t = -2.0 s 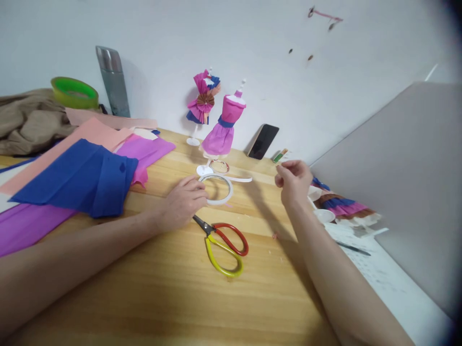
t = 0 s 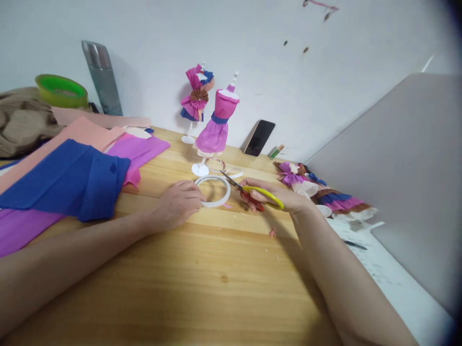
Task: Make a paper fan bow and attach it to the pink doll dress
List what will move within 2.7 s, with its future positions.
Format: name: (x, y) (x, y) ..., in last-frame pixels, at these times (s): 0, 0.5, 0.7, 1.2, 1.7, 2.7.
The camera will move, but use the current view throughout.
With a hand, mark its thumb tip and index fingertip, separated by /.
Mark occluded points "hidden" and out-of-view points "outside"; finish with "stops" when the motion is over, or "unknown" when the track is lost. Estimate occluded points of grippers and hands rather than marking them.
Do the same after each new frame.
white tape roll: (212, 191) (216, 202) (218, 206) (217, 210) (217, 211) (213, 215)
red and yellow scissors: (252, 193) (264, 198) (270, 202) (252, 194) (270, 202) (236, 198)
strip of white tape: (235, 176) (240, 180) (241, 181) (236, 179) (245, 185) (260, 206)
right hand: (250, 195)/(244, 197) (255, 208)/(257, 208) (259, 209)/(261, 208) (250, 193)/(242, 187) (264, 197)/(267, 203) (246, 186)/(246, 188)

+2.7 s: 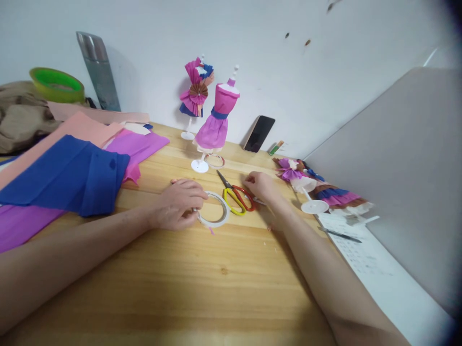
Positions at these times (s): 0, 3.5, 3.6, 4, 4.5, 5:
white tape roll: (213, 210) (211, 202) (211, 202) (210, 201) (218, 202) (216, 210)
left hand: (196, 210)/(195, 214) (194, 196)/(202, 196) (191, 195)/(199, 197) (193, 193)/(194, 199) (198, 194)/(198, 200) (199, 205)/(197, 204)

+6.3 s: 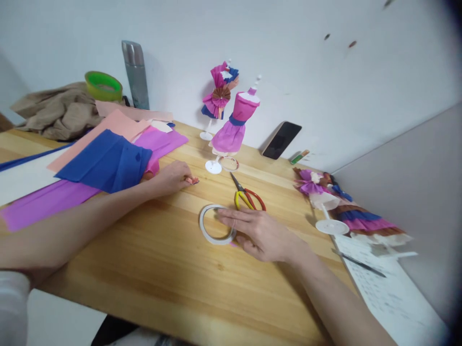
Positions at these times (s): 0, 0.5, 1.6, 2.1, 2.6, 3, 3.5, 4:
peach and blue paper fan bow: (193, 180) (193, 185) (216, 180) (214, 175) (216, 180) (212, 181) (210, 183) (213, 185)
left hand: (193, 181)/(189, 184) (191, 181)/(197, 177) (217, 189)/(218, 186) (217, 179)/(208, 180) (220, 190)/(211, 188) (219, 191)/(209, 190) (217, 188)/(210, 187) (217, 187)/(209, 187)
right hand: (240, 235)/(218, 223) (235, 215)/(227, 216) (217, 184)/(216, 185) (221, 180)/(222, 182) (215, 186)/(221, 187) (216, 186)/(218, 185) (215, 190)/(216, 180) (220, 188)/(228, 195)

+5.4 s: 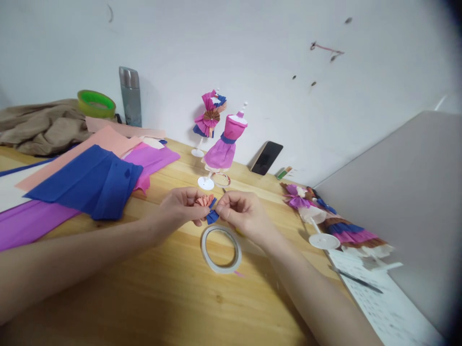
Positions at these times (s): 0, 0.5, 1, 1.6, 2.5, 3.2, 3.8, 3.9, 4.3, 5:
left hand: (212, 212)/(206, 209) (213, 215)/(207, 212) (212, 208)/(205, 208) (210, 208)/(203, 207) (212, 219)/(210, 211) (212, 204)/(204, 208) (214, 211)/(207, 208) (215, 216)/(207, 209) (204, 189)/(208, 208) (208, 199)/(203, 192)
right hand: (212, 209)/(221, 217) (213, 207)/(219, 210) (216, 206)/(220, 212) (213, 208)/(221, 214) (209, 208)/(208, 206) (214, 209)/(211, 191) (211, 211)/(208, 195) (211, 211)/(208, 194) (210, 209)/(214, 206) (216, 203)/(213, 187)

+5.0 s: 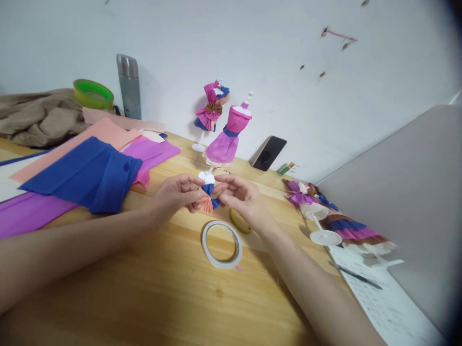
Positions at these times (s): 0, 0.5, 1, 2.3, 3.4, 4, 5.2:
peach and blue paper fan bow: (208, 198) (206, 199) (208, 202) (208, 202) (201, 211) (202, 212) (204, 202)
left hand: (209, 193)/(203, 187) (205, 184)/(203, 201) (210, 203)/(203, 206) (213, 207)/(205, 208) (209, 217)/(204, 221) (208, 217)/(204, 222) (207, 204)/(206, 202)
right hand: (217, 197)/(214, 181) (213, 203)/(207, 185) (210, 199)/(212, 199) (218, 207)/(217, 215) (216, 216)/(216, 224) (216, 217)/(216, 226) (211, 203)/(209, 210)

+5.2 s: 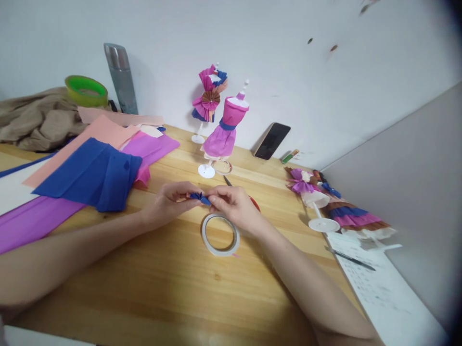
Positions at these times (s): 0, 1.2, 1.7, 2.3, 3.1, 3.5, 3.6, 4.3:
left hand: (203, 201)/(203, 199) (205, 199)/(203, 201) (202, 196)/(199, 203) (202, 192)/(202, 203) (206, 199)/(198, 210) (206, 201)/(198, 208) (205, 200)/(199, 207) (201, 197)/(194, 203)
right hand: (208, 200)/(207, 206) (210, 196)/(207, 196) (205, 198)/(209, 205) (212, 202)/(205, 202) (209, 201)/(212, 207) (210, 206)/(210, 213) (210, 207)/(210, 213) (206, 206)/(204, 213)

